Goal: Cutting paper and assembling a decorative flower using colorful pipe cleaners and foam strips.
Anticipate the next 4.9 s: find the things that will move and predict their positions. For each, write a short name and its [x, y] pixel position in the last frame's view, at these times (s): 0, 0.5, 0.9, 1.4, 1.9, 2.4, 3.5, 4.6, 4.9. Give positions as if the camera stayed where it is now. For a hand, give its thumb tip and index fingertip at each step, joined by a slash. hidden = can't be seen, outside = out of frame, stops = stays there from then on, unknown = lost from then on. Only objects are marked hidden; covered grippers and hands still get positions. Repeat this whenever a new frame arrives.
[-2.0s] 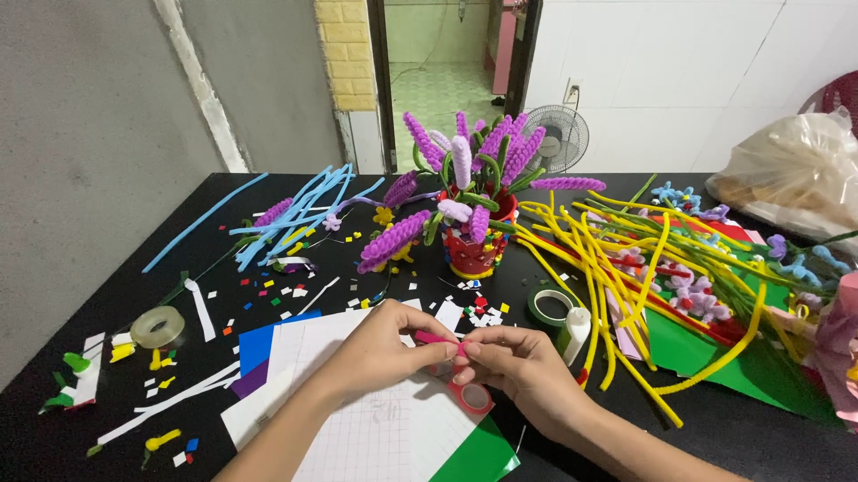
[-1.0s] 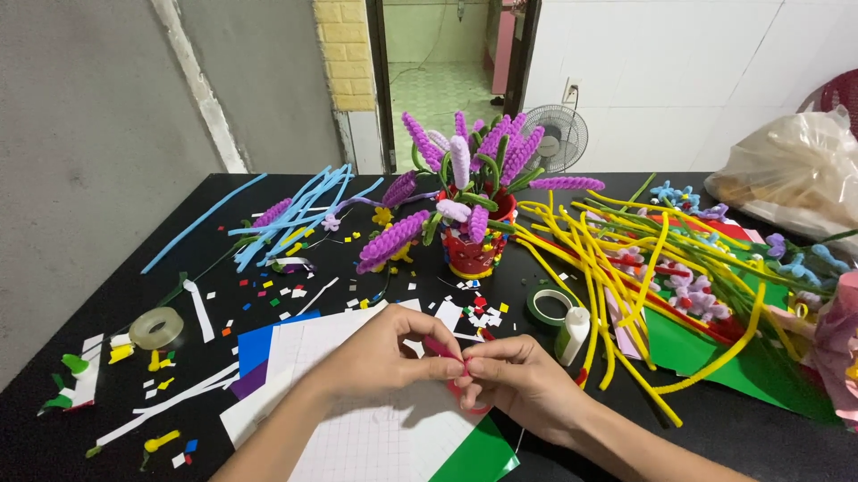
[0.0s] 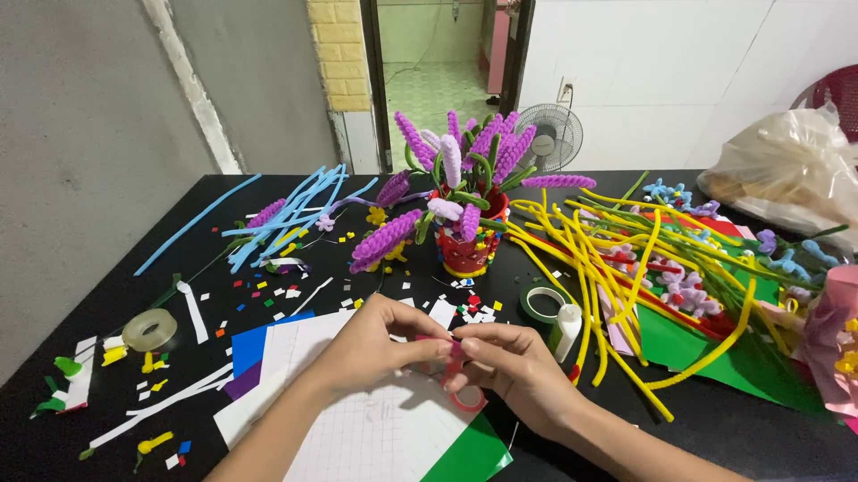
small pink paper strip: [448, 347] [452, 345] [451, 347] [450, 350] [455, 356] [454, 350] [453, 348] [461, 357] [453, 327]
left hand: [455, 349]/[456, 349] [451, 346]/[458, 348] [450, 346]/[453, 355] [453, 347]/[457, 358] [456, 356]/[455, 368] [460, 355]/[458, 362] [449, 344]/[450, 354] [464, 355]/[464, 355] [449, 331]/[455, 327]
right hand: [466, 346]/[451, 337] [460, 350]/[448, 336] [460, 352]/[450, 348] [460, 352]/[451, 350] [462, 356]/[451, 354] [466, 360]/[445, 342] [459, 346]/[448, 353] [461, 362]/[453, 369] [466, 339]/[454, 348]

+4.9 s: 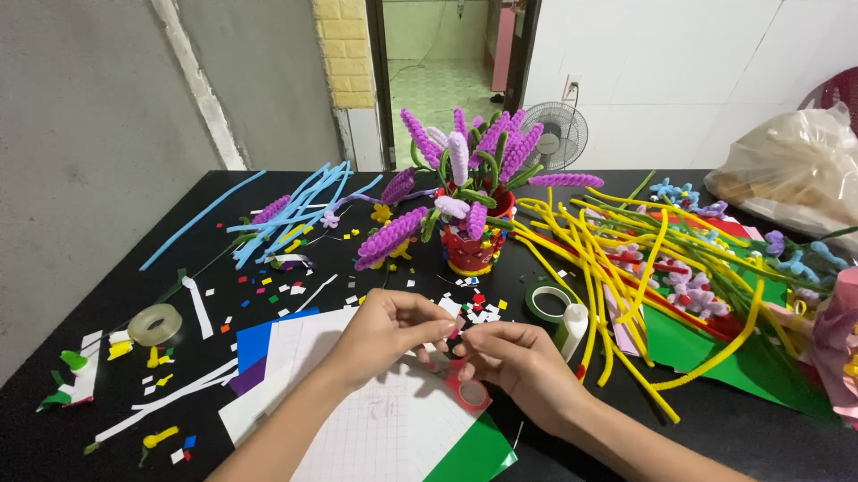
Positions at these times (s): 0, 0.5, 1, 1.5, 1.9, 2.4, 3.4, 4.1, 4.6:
small pink paper strip: [457, 325] [457, 339] [444, 318] [437, 317] [405, 294] [403, 301] [432, 302] [454, 330] [459, 338]
pink-handled scissors: [456, 378] [456, 378] [456, 378] [459, 376] [453, 354] [455, 346] [451, 372] stops
left hand: [454, 330]/[460, 325] [458, 329]/[467, 319] [447, 316]/[451, 314] [439, 311]/[442, 307] [401, 284]/[410, 286] [406, 291]/[416, 297] [427, 304]/[429, 288] [455, 329]/[455, 319] [460, 333]/[459, 325]
right hand: [471, 337]/[458, 346] [465, 341]/[456, 350] [467, 350]/[466, 359] [485, 388]/[470, 380] [472, 386]/[466, 372] [442, 372]/[446, 391] [485, 383]/[466, 375] [470, 334]/[454, 323] [467, 340]/[455, 334]

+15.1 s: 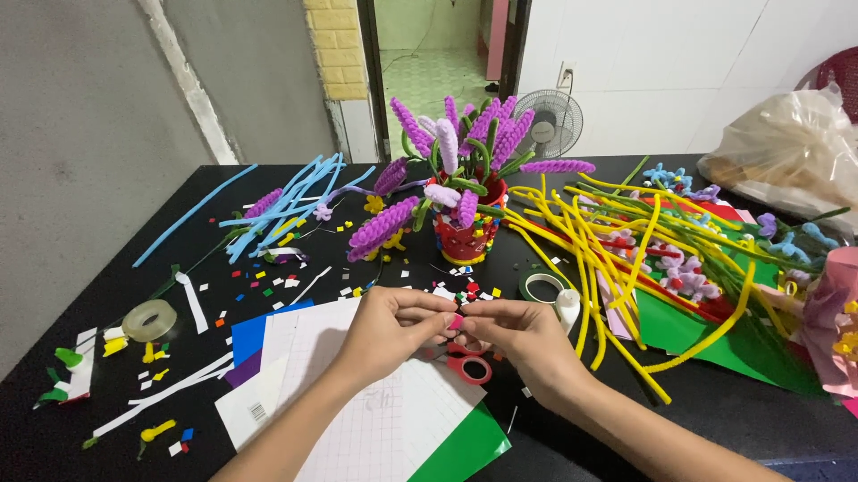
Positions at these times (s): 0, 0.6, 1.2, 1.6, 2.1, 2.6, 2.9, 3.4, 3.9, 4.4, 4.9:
right hand: [466, 324]/[458, 310] [464, 329]/[456, 313] [465, 328]/[455, 315] [468, 323]/[453, 318] [465, 328]/[452, 317] [466, 325]/[451, 321] [463, 326]/[449, 324] [464, 329]/[449, 326] stops

